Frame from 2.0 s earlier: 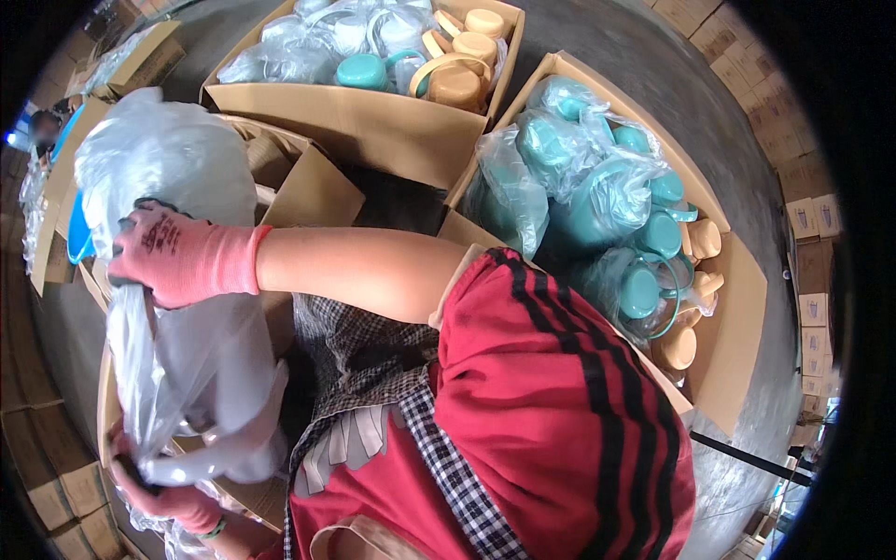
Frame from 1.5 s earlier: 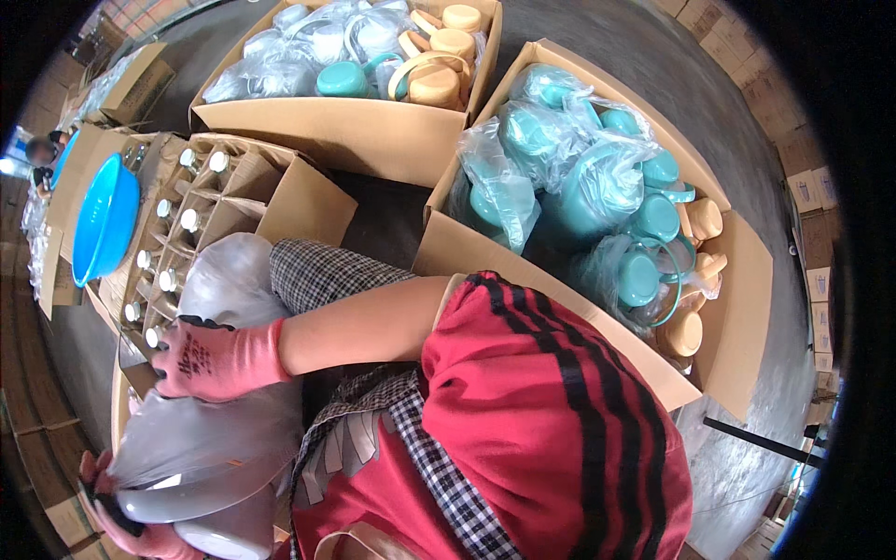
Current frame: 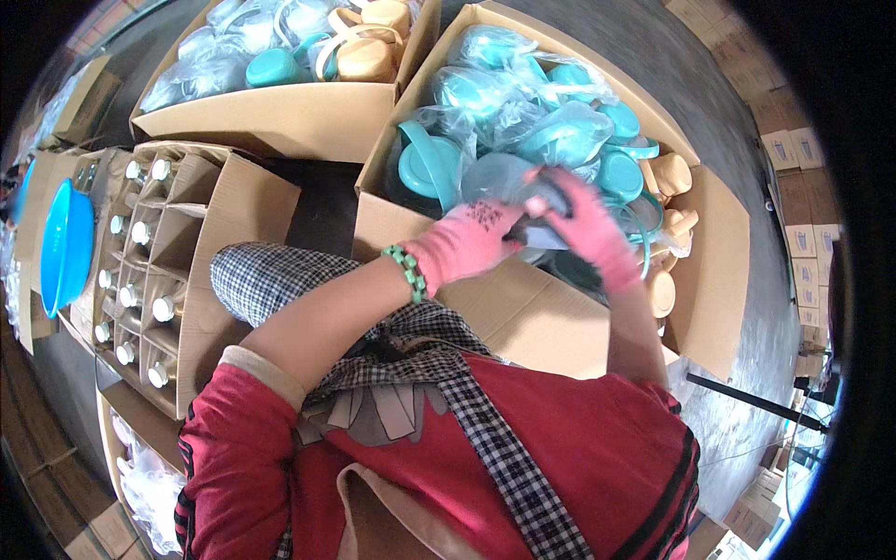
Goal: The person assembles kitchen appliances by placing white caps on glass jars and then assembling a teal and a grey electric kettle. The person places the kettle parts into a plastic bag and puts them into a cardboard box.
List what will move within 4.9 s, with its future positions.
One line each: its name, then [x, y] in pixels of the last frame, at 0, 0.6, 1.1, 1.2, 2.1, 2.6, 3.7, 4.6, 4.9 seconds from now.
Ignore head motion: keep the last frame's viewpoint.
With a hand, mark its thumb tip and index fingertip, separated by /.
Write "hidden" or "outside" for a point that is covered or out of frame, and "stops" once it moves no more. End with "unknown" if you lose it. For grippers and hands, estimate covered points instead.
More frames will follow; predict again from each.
teal thermos jug body: [563, 141] [557, 130] outside outside [170, 392] [148, 368] [157, 375] [210, 344] [239, 336]
clear plastic bag: [567, 137] [556, 126] outside [310, 21] [228, 453] [255, 394] [169, 387] [204, 393] [245, 386]
left hand: [518, 250]/[519, 211] [217, 333]/[208, 310] [202, 311]/[159, 280] [186, 322]/[108, 281] [221, 437]/[189, 424] [243, 406]/[227, 398] [226, 398]/[193, 399] [231, 450]/[191, 424] [251, 447]/[208, 418]
right hand: [538, 202]/[545, 172] [583, 141]/[580, 131] unknown

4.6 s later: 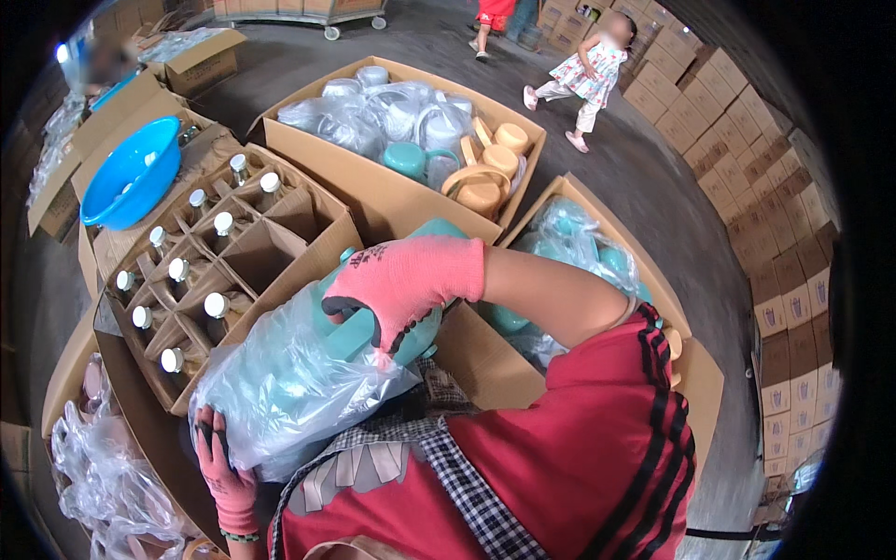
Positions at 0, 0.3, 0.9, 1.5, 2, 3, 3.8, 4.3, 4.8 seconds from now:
teal thermos jug body: [322, 350] [337, 351] [178, 257] [214, 343] [190, 325] [246, 354] [280, 346] [242, 365] [251, 366]
round teal thermos base with black centre: hidden hidden [68, 172] [146, 290] [119, 255] [183, 314] [202, 321] [192, 314] [149, 313]
clear plastic bag: [287, 385] [284, 403] [239, 398] [304, 435] stops
left hand: [245, 451]/[211, 412] [256, 458]/[220, 417] [303, 450]/[305, 440] [248, 434]/[212, 412] [247, 422]/[262, 415] [162, 321]/[161, 317] [210, 364]/[171, 337] [144, 366]/[146, 332] [196, 376]/[133, 354]
right hand: [389, 361]/[348, 317] [410, 376]/[369, 328] [263, 312]/[274, 270] [293, 425]/[287, 386] [288, 412]/[282, 386] [218, 276]/[221, 259] [241, 250]/[233, 268] [206, 271]/[219, 265] [171, 274]/[173, 241]

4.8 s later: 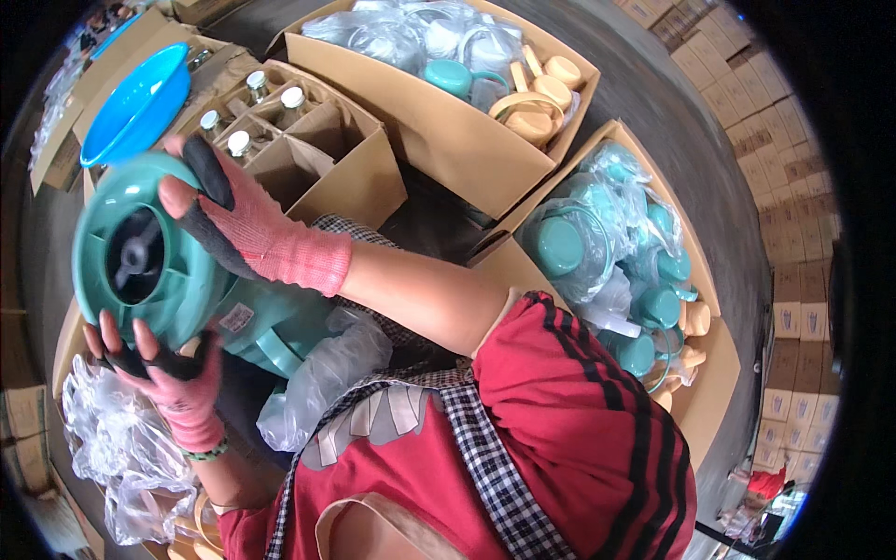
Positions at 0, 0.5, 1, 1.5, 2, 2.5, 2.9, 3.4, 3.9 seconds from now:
teal thermos jug body: [259, 319] [259, 319] [259, 319] [259, 319] [259, 319] [259, 319] [259, 319] [247, 306] [258, 305]
round teal thermos base with black centre: [143, 252] [129, 240] [110, 329] [101, 369] [101, 352] [118, 405] [94, 364] [133, 373] [151, 368]
silvered glass liner: [190, 303] [190, 303] [190, 303] [174, 303] [155, 303] [60, 260] [114, 243] [185, 258] [198, 288]
left hand: [203, 321]/[125, 305] [181, 290]/[133, 288] [121, 362]/[117, 342] [118, 419]/[109, 398] [122, 410]/[109, 383] [105, 372]/[96, 337] [90, 330]/[99, 309] [138, 339]/[143, 310] [144, 329]/[147, 305]
right hand: [166, 201]/[173, 161] [137, 213]/[177, 200] [159, 187]/[173, 184] [198, 298]/[191, 293] [160, 279]/[140, 271] [104, 128]/[111, 123] [188, 172]/[192, 199] [224, 250]/[200, 217] [205, 308]/[223, 256]

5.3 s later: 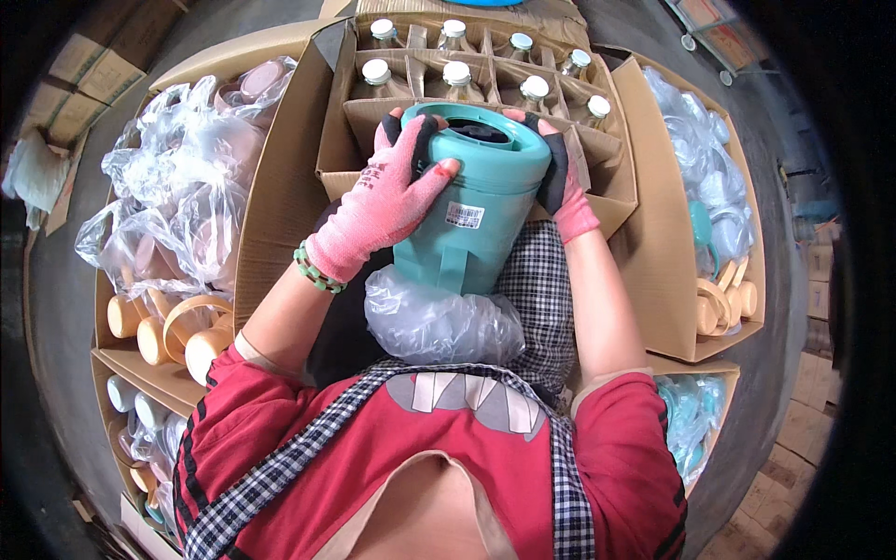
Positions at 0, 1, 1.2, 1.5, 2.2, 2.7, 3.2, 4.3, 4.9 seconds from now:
teal thermos jug body: [459, 221] [460, 219] [457, 219] [467, 221] [457, 222] [459, 233] [465, 241] [472, 218] [522, 243]
round teal thermos base with black centre: [476, 139] [462, 143] [459, 142] [472, 148] [459, 148] [465, 162] [495, 182] [493, 156] [597, 167]
clear plastic bag: [442, 322] [442, 322] [442, 322] [442, 322] [442, 322] [442, 322] [442, 322] [440, 319] [204, 210]
left hand: [453, 168]/[436, 125] [386, 101]/[398, 116] [408, 109]/[424, 108] [421, 118]/[427, 112] [406, 121]/[419, 112] [404, 115]/[436, 106] [418, 128]/[463, 134] [409, 131]/[447, 144] [50, 259]/[62, 229]
right hand: [543, 119]/[506, 115] [535, 146]/[518, 130] [526, 120]/[504, 119] [548, 107]/[512, 119] [524, 122]/[507, 125] [524, 156]/[511, 146] [509, 190]/[501, 170] [468, 291]/[463, 302] [576, 260]/[490, 290]

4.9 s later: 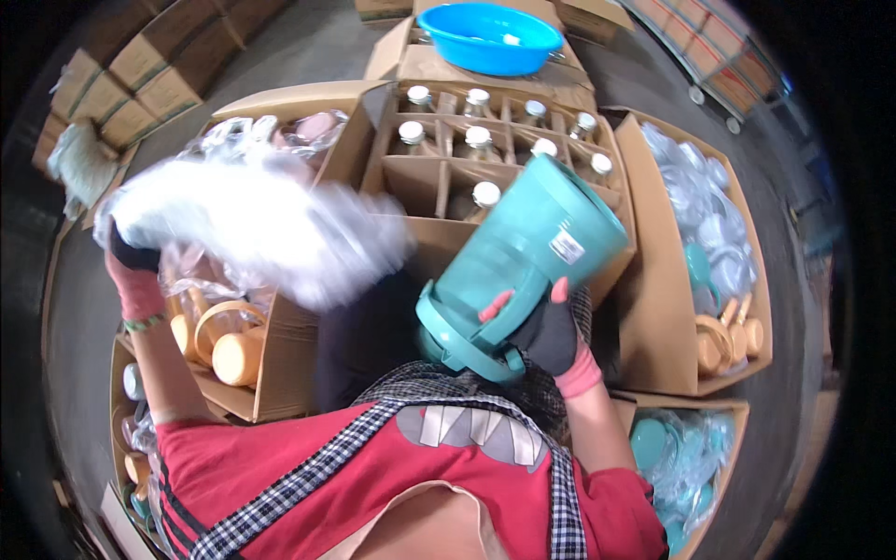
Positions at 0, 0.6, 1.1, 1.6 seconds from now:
teal thermos jug body: [521, 266] [492, 277] [492, 277] hidden
round teal thermos base with black centre: [578, 200] [513, 201] hidden hidden
clear plastic bag: [259, 224] [347, 174] [478, 163] [477, 190]
left hand: [117, 219]/[134, 199] [393, 295]/[396, 289] [382, 280]/[377, 221] [348, 142]/[357, 127]
right hand: [566, 279]/[494, 307] [535, 261]/[508, 232] [633, 156]/[597, 141] [595, 157]/[585, 149]

